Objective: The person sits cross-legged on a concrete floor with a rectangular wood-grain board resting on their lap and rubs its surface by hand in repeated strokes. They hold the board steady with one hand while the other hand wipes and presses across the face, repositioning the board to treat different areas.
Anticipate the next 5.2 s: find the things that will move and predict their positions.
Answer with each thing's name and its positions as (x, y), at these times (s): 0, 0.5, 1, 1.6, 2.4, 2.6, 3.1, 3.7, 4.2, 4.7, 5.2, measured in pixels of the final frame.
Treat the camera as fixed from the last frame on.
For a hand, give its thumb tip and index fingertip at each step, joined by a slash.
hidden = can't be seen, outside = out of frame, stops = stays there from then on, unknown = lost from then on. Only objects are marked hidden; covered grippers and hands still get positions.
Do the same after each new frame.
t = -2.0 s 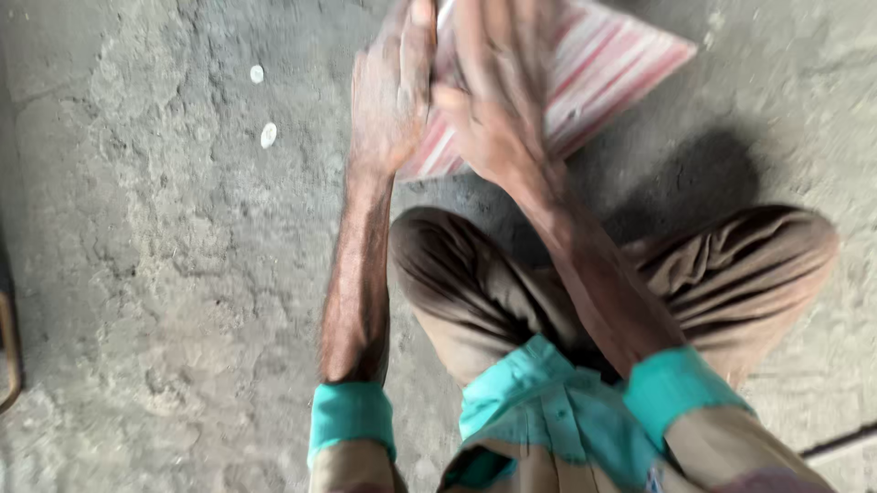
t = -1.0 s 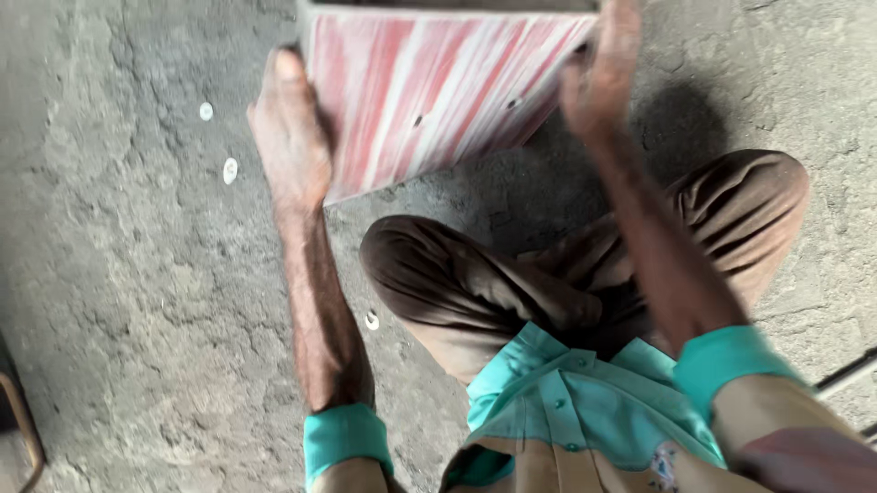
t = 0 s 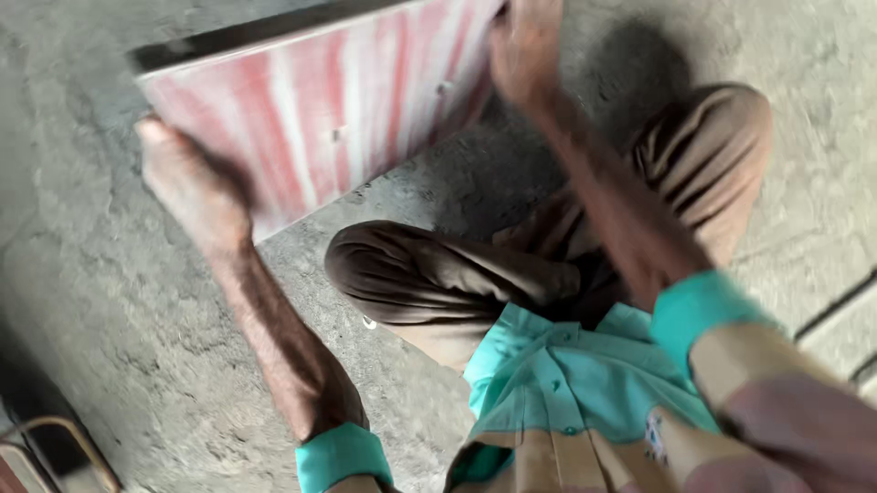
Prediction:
red and white wood-grain board: (367, 103) (380, 69) (393, 74) (392, 78) (368, 101) (368, 97) (347, 103) (363, 91) (374, 69) (372, 78) (378, 69)
grey sandpaper sheet: hidden (407, 33) hidden hidden hidden (367, 55) hidden hidden hidden (411, 25) (366, 48)
left hand: (148, 140)/(201, 144) (204, 77)/(247, 65) (228, 64)/(235, 24) (200, 77)/(250, 59) (162, 130)/(212, 127) (151, 134)/(202, 127) (131, 145)/(172, 166) (169, 122)/(218, 120) (204, 68)/(240, 52) (216, 79)/(215, 29) (240, 65)/(213, 17)
right hand: (474, 27)/outside (358, 56)/outside (319, 88)/outside (373, 63)/outside (494, 16)/outside (418, 74)/(412, 14) (449, 66)/(442, 27) (473, 29)/outside (322, 73)/outside (401, 57)/outside (303, 88)/(287, 2)

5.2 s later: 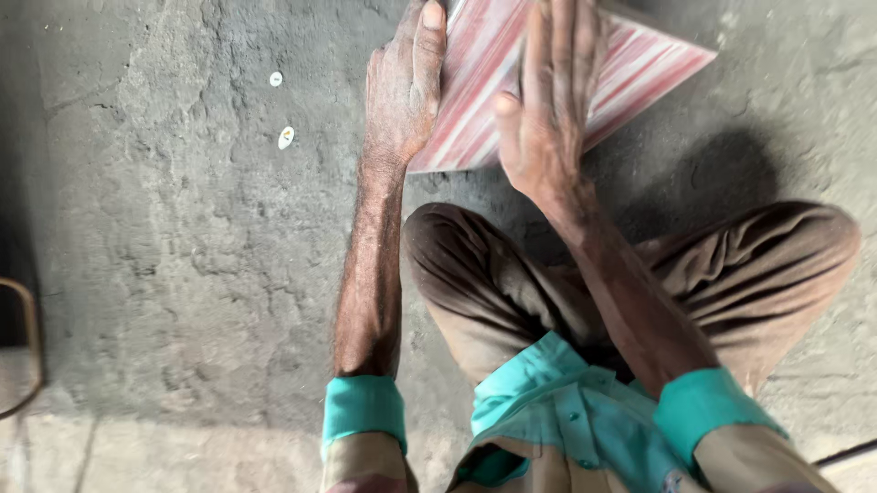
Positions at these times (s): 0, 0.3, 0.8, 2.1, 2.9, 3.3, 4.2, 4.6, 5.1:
red and white wood-grain board: (541, 85) (544, 86) (550, 89) (505, 116) (504, 119) (526, 108) (505, 126) (485, 128) (505, 122)
grey sandpaper sheet: (551, 62) (547, 66) hidden (552, 77) (526, 78) (651, 69) hidden hidden hidden
left hand: (432, 32)/outside (443, 47)/outside (462, 60)/(454, 18) (447, 43)/(457, 47) (453, 56)/(454, 10) (418, 66)/(423, 45) (332, 99)/(354, 93) (305, 95)/(328, 125) (339, 89)/(368, 79)
right hand: (478, 72)/outside (485, 67)/outside (517, 83)/(543, 14) (550, 101)/(524, 53) (556, 109)/(521, 69) (617, 98)/(625, 22) unknown

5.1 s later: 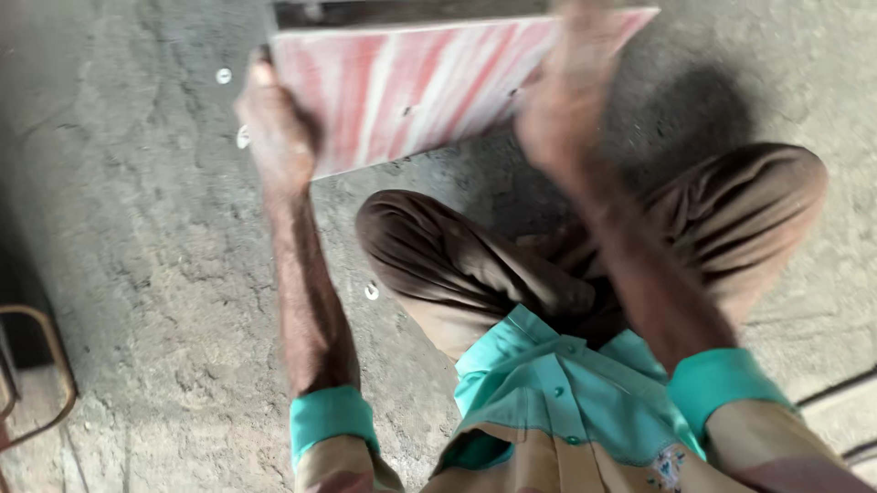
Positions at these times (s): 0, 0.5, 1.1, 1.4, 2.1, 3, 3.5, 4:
red and white wood-grain board: (445, 89) (449, 91) (461, 79) (497, 53) (510, 56) (474, 74) (461, 78) (504, 67)
grey sandpaper sheet: hidden hidden (738, 24) outside outside (519, 66) (505, 73) (623, 45)
left hand: (254, 80)/(295, 62) (255, 87)/(297, 80) (292, 47)/(318, 61) outside outside outside outside (393, 15)/(396, 2)
right hand: (537, 73)/(552, 5) (555, 79)/(567, 36) (736, 34)/(748, 13) outside outside (502, 83)/(487, 12) (488, 98)/(470, 41) (621, 95)/outside

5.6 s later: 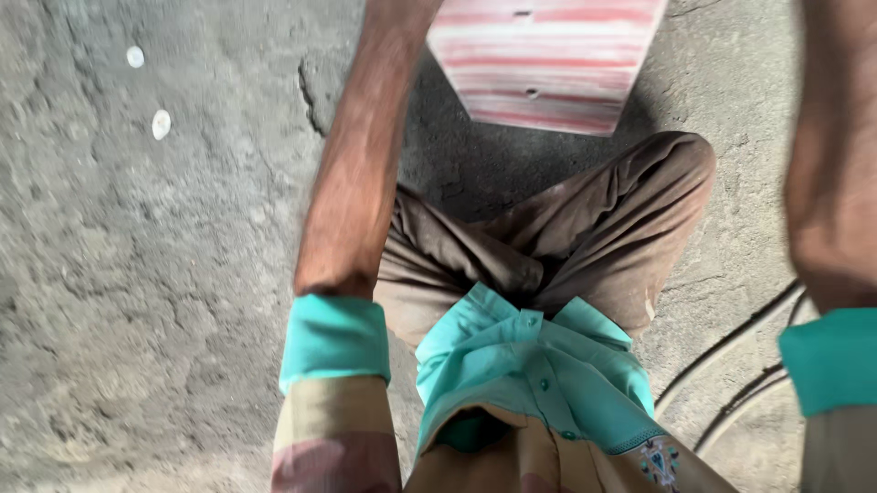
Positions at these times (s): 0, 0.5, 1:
red and white wood-grain board: (537, 41) (564, 24) (590, 8)
left hand: (465, 8)/outside (466, 106)/(454, 131) (432, 70)/(434, 68)

